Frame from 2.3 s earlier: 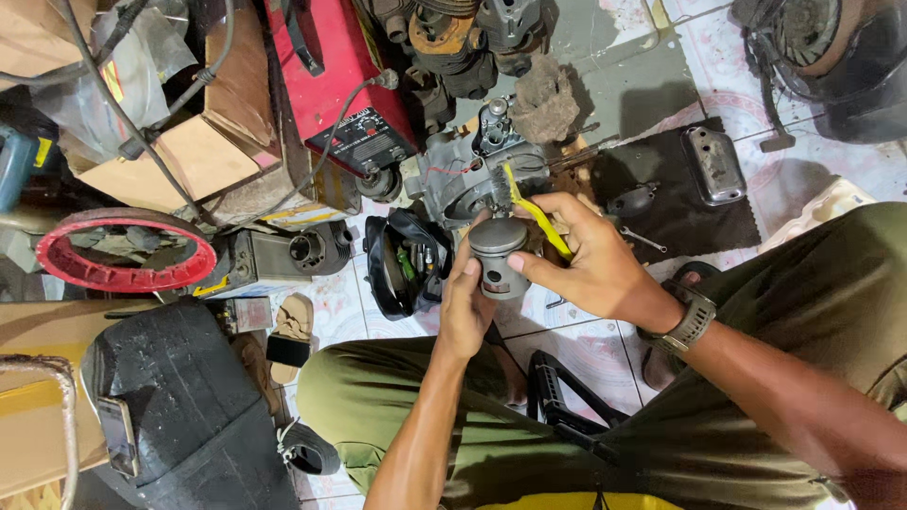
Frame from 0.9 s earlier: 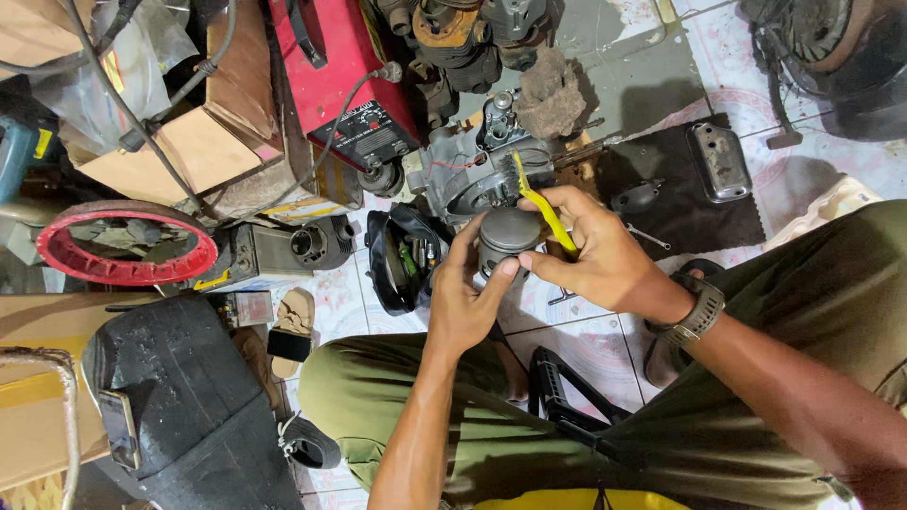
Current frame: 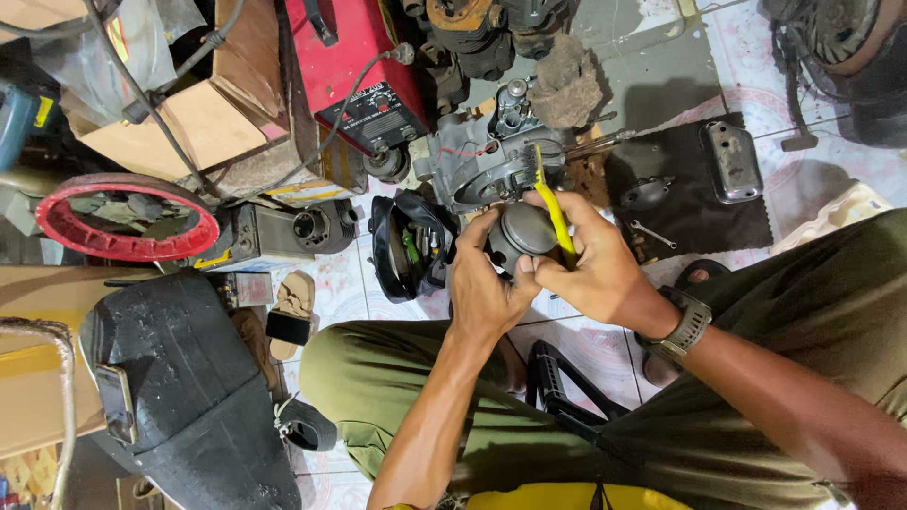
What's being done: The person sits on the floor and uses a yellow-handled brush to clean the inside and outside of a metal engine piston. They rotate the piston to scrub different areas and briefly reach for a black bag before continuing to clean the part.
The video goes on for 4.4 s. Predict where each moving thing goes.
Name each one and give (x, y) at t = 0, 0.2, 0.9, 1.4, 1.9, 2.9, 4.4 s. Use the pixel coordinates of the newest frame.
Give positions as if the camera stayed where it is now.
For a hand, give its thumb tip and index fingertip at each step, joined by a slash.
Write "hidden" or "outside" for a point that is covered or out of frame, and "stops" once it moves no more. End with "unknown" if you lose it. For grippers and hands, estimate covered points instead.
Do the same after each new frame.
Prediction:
metal engine piston: (520, 237) (519, 235) (523, 232) (524, 235) (526, 239) (525, 236) (538, 234)
left hand: (527, 259)/(490, 209) (525, 256)/(494, 214) (530, 253)/(503, 220) (535, 253)/(504, 219) (536, 258)/(507, 219) (533, 260)/(513, 204) (540, 256)/(519, 206)
right hand: (535, 261)/(521, 190) (534, 262)/(520, 191) (541, 263)/(532, 192) (541, 269)/(531, 196) (547, 269)/(533, 200) (548, 262)/(540, 192) (552, 261)/(539, 195)

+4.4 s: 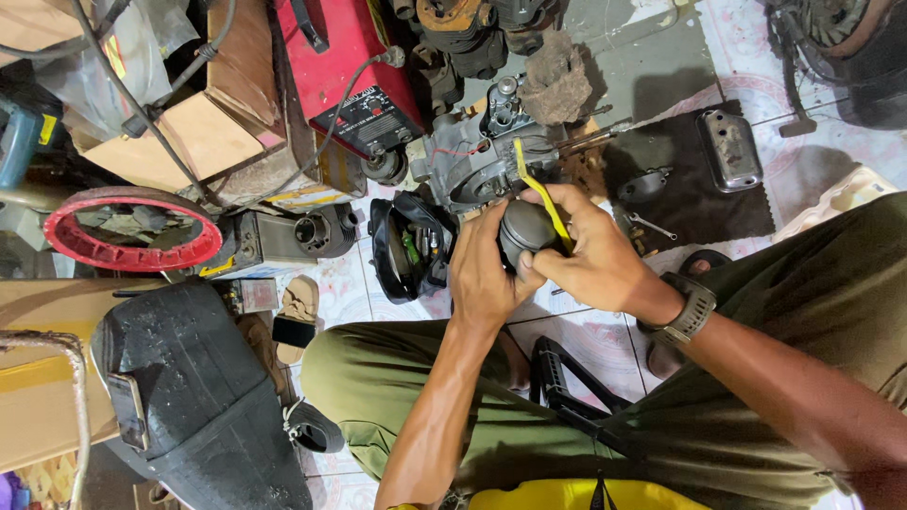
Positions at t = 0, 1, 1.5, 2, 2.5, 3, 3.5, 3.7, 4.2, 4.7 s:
metal engine piston: (526, 231) (538, 231) (541, 232) (541, 229) (544, 229) (534, 234) (537, 233) (537, 233) (537, 233) (528, 231)
left hand: (526, 252)/(505, 204) (529, 248)/(515, 198) (528, 249)/(516, 202) (532, 245)/(519, 202) (540, 243)/(524, 200) (529, 247)/(505, 198) (535, 250)/(515, 200) (534, 250)/(517, 200) (533, 251)/(514, 200) (515, 251)/(502, 196)

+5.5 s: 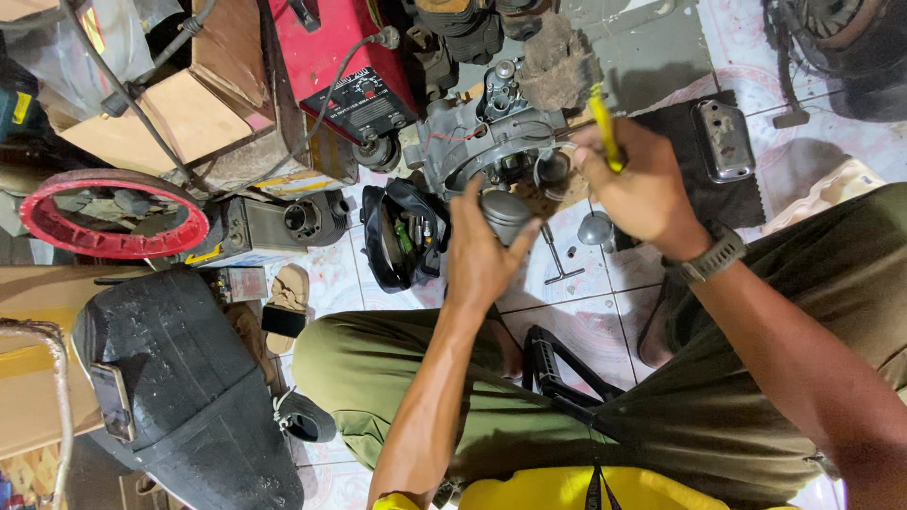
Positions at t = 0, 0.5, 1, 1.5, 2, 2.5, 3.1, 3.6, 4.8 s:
metal engine piston: (506, 218) (412, 208) (417, 206) (429, 208) (445, 209) (448, 210) (460, 214) (482, 217) (497, 221)
yellow-handled brush: (605, 127) (617, 97) (606, 103) (593, 117) (588, 118) (586, 120) (596, 108) (582, 140) (568, 185)
left hand: (535, 228)/(478, 176) (446, 193)/(397, 180) (442, 192)/(401, 180) (455, 195)/(416, 181) (474, 200)/(432, 182) (473, 201)/(433, 181) (492, 214)/(441, 178) (501, 223)/(469, 179) (516, 235)/(476, 185)
right hand: (579, 158)/(572, 148) (594, 118)/(598, 111) (587, 123)/(590, 117) (571, 141)/(575, 133) (561, 143)/(567, 137) (564, 146)/(570, 140) (580, 125)/(586, 119) (585, 145)/(580, 135) (542, 202)/(561, 204)

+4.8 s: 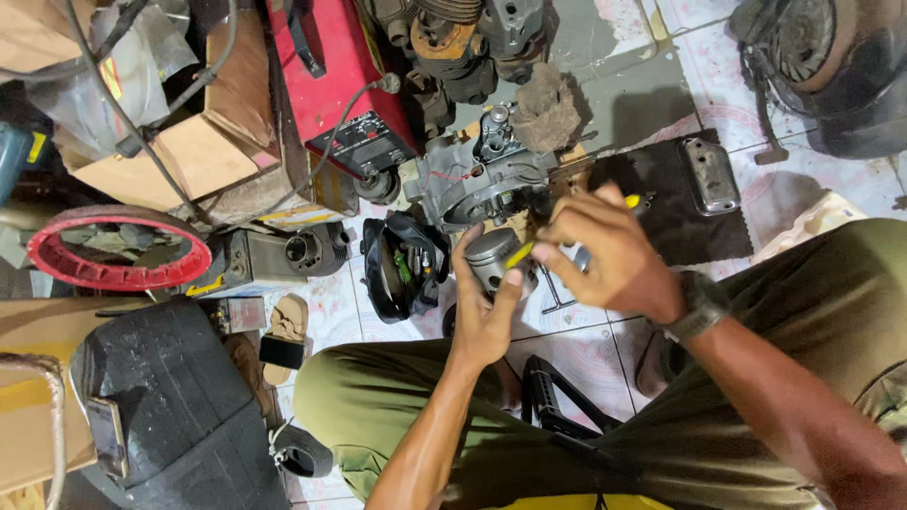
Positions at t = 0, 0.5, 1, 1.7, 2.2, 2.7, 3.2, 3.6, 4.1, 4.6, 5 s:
metal engine piston: (497, 262) (498, 265) (503, 267) (502, 270) (499, 276) (494, 281) stops
yellow-handled brush: (564, 231) (577, 227) (568, 238) (569, 236) (572, 229) (568, 235) (565, 249) (572, 236) (564, 248) (560, 255) (569, 244)
left hand: (516, 276)/(477, 227) (519, 274)/(479, 225) (523, 277)/(482, 226) (468, 266)/(480, 231) (465, 266)/(483, 233) (445, 266)/(481, 244) (451, 266)/(488, 244) (442, 267)/(479, 245) (450, 268)/(486, 245) (445, 271)/(481, 247) (445, 272)/(477, 247)
right hand: (540, 246)/(557, 248) (548, 242)/(567, 243) (541, 253)/(557, 248) (549, 246)/(557, 247) (548, 242)/(549, 236) (545, 252)/(558, 250) (536, 263)/(558, 265) (544, 253)/(565, 254) (537, 267)/(561, 270) stops

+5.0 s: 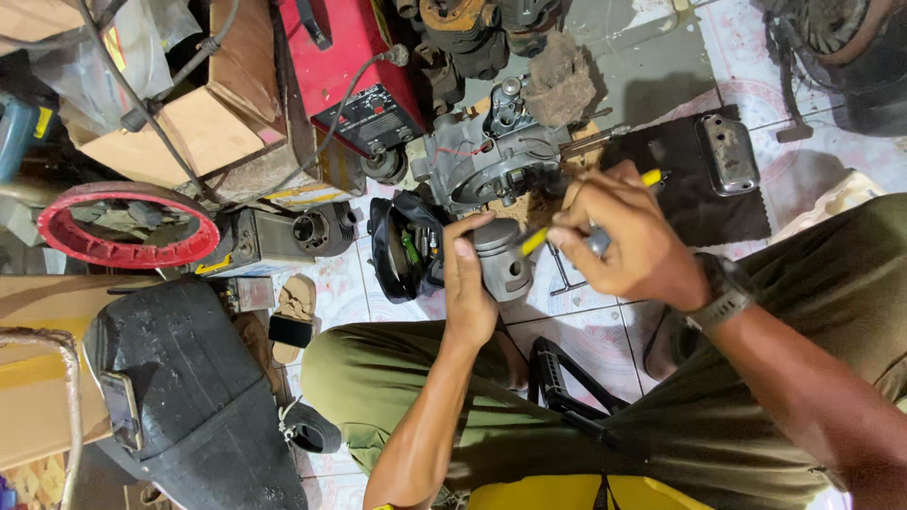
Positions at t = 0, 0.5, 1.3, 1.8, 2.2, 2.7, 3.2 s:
yellow-handled brush: (581, 217) (568, 236) (587, 221) (590, 214) (588, 223) (588, 223) (592, 216)
right hand: (553, 237)/(572, 237) (538, 254)/(560, 254) (552, 239)/(572, 239) (555, 232)/(570, 229) stops

